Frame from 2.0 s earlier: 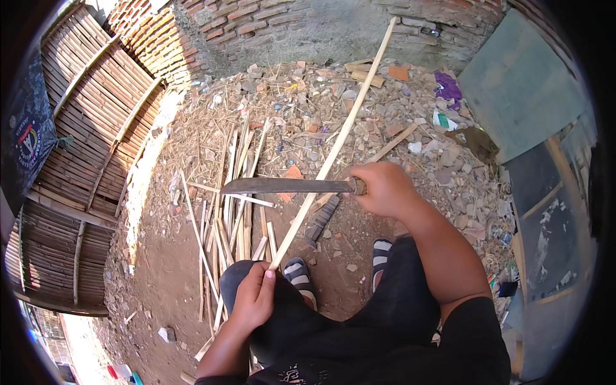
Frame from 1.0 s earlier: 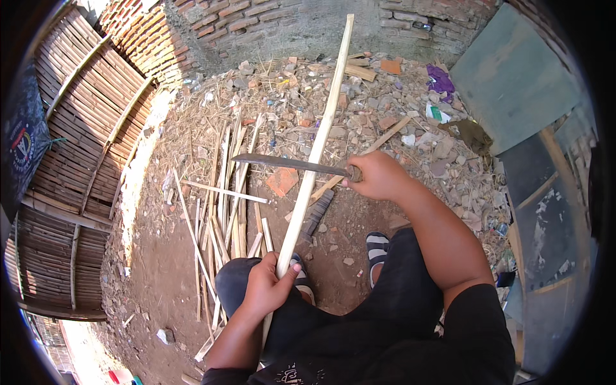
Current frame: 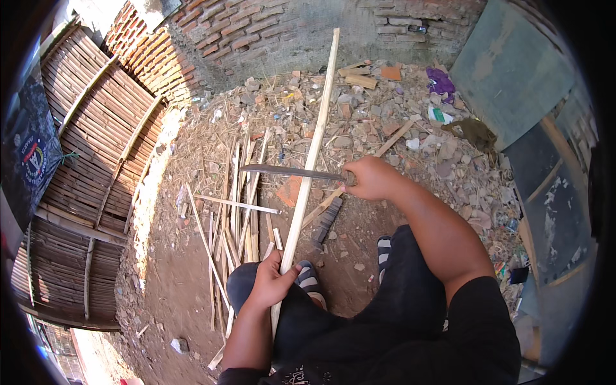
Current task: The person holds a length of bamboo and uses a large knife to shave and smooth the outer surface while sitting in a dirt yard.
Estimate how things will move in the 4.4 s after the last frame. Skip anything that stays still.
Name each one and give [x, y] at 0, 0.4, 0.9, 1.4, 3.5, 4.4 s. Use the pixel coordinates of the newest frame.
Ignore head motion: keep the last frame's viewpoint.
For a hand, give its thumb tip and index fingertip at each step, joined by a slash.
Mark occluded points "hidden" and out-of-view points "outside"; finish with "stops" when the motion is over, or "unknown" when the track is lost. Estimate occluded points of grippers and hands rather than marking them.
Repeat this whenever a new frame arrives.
long pale bamboo strip: [304, 191] [300, 186] [302, 189] [305, 190] [313, 208] [317, 208]
machete with a dark blade: [304, 173] [309, 157] [307, 167] [305, 166] [300, 209] [308, 188]
left hand: [299, 267]/[293, 264] [295, 273]/[291, 267] [297, 275]/[293, 266] [299, 268]/[292, 269] [313, 265]/[307, 259] [314, 267]/[303, 261]
right hand: [345, 191]/[347, 177] [348, 178]/[352, 165] [346, 185]/[348, 171] [344, 185]/[346, 172] [339, 205]/[345, 192] [351, 195]/[352, 181]

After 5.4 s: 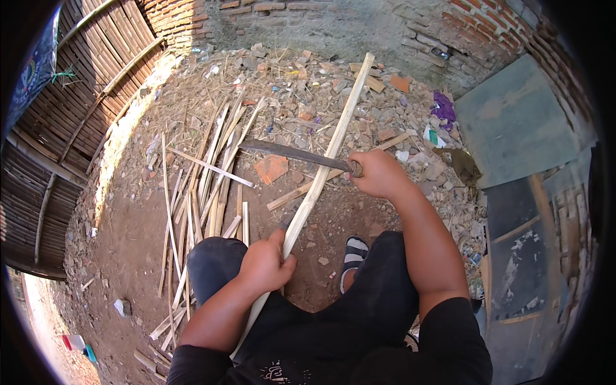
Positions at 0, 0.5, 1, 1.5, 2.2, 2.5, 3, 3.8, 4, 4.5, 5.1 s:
long pale bamboo strip: [313, 195] [315, 201] [314, 198] [314, 201] [314, 197] [316, 197] [317, 199] [317, 196] [315, 193] [285, 186] [295, 188]
machete with a dark blade: [308, 156] [311, 154] [300, 168] [302, 161] [293, 174] [317, 145] [308, 160] [322, 137] [338, 114] [339, 159] [339, 158]
left hand: [293, 258]/[282, 246] [294, 259]/[283, 246] [294, 258]/[282, 248] [293, 260]/[283, 246] [294, 261]/[283, 247] [294, 260]/[284, 248] [294, 263]/[284, 248] [297, 260]/[287, 246] [304, 247]/[298, 233] [280, 226]/[283, 222] [288, 235]/[289, 227]
right hand: [351, 181]/[352, 168] [350, 179]/[350, 164] [348, 183]/[345, 169] [345, 185]/[344, 174] [347, 185]/[344, 170] [357, 174]/[357, 159] [354, 178]/[351, 165] [354, 171]/[359, 157] [367, 163]/[376, 146] [376, 184]/[386, 172] [379, 184]/[382, 174]

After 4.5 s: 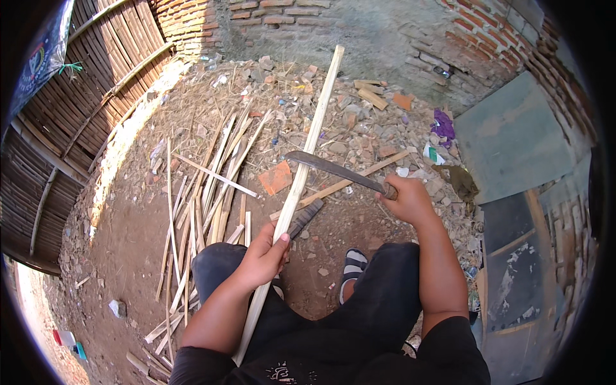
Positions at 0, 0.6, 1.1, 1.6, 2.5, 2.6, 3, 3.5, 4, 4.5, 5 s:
long pale bamboo strip: [294, 196] [303, 199] [307, 202] [308, 202] [319, 208] [318, 208] [317, 201] [316, 206] [316, 213] stops
machete with a dark blade: [345, 173] [345, 173] [345, 172] [342, 172] [341, 175] [340, 173] [328, 178] [317, 164] [305, 175] [297, 178] [322, 160]
left hand: [288, 234]/[290, 231] [295, 243]/[296, 236] [297, 245]/[297, 236] [298, 246]/[297, 237] [305, 252]/[305, 239] [305, 251]/[306, 238] [304, 249]/[305, 244] [303, 255]/[301, 249] stops
right hand: [379, 197]/[388, 187] [381, 198]/[384, 188] [379, 196]/[383, 188] [376, 198]/[381, 189] [378, 198]/[381, 188] [377, 198]/[380, 189] [377, 193]/[380, 181] [358, 191]/[359, 178] [348, 194]/[349, 182] [344, 193]/[344, 182] [358, 188]/[358, 175]

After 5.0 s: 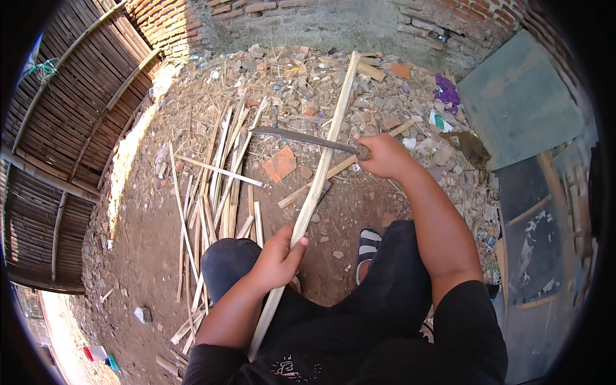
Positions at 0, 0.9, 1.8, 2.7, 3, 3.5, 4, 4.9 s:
long pale bamboo strip: [313, 197] [292, 187] [277, 186] [278, 185] [277, 185] [278, 186] [289, 173] [299, 177]
machete with a dark blade: [316, 141] [335, 133] [339, 142] [346, 136] [348, 135] [344, 140] [334, 151] [335, 138]
left hand: [306, 242]/[303, 235] [289, 230]/[290, 222] [284, 226]/[281, 216] [284, 226]/[282, 216] [283, 226]/[281, 216] [284, 226]/[281, 216] [290, 239]/[288, 222] [298, 244]/[291, 222]
right hand: [358, 166]/[356, 152] [370, 161]/[374, 148] [380, 164]/[382, 151] [382, 162]/[386, 148] [384, 162]/[388, 148] [383, 163]/[386, 148] [385, 160]/[382, 145] [384, 159]/[379, 145]

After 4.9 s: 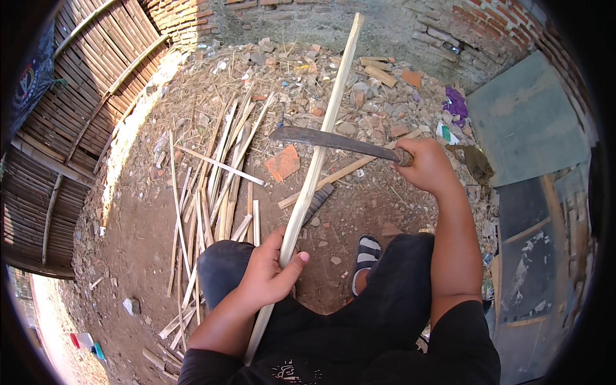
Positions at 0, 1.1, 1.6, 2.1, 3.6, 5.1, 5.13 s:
machete with a dark blade: [348, 144] [314, 196] [310, 204] [310, 204] [338, 140] [311, 181] [317, 164]
left hand: [304, 254]/[297, 229] [309, 255]/[296, 245] stops
right hand: [397, 171]/[394, 156] [365, 199]/[371, 185] [359, 203]/[364, 186] [361, 204]/[363, 187] [368, 179]/[372, 163] [355, 193]/[360, 176] [357, 187]/[361, 170]

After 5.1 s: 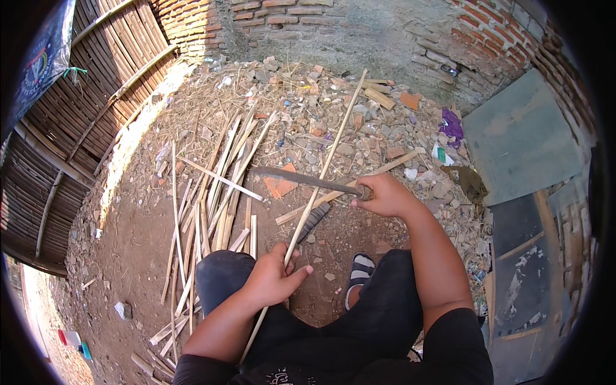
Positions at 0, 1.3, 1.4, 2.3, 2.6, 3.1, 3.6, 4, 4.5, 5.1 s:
machete with a dark blade: [318, 182] [354, 150] [352, 152] [325, 181] [322, 190] [316, 196] [321, 184] [344, 151] [342, 151] [349, 152]
left hand: [310, 271]/[294, 257] [310, 267]/[295, 253] [311, 266]/[296, 252] [308, 266]/[295, 254] [307, 265]/[297, 253] [303, 261]/[297, 252] [305, 257]/[301, 247] [305, 256]/[301, 247] [306, 257]/[296, 249] [304, 265]/[299, 258]
right hand: [354, 205]/[359, 190] [375, 187]/[384, 173] [375, 189]/[382, 175] [359, 204]/[363, 189] [360, 211]/[362, 196] [356, 212]/[359, 197] [357, 207]/[360, 191] [371, 187]/[378, 176] [368, 185]/[375, 172] [364, 190]/[372, 177]

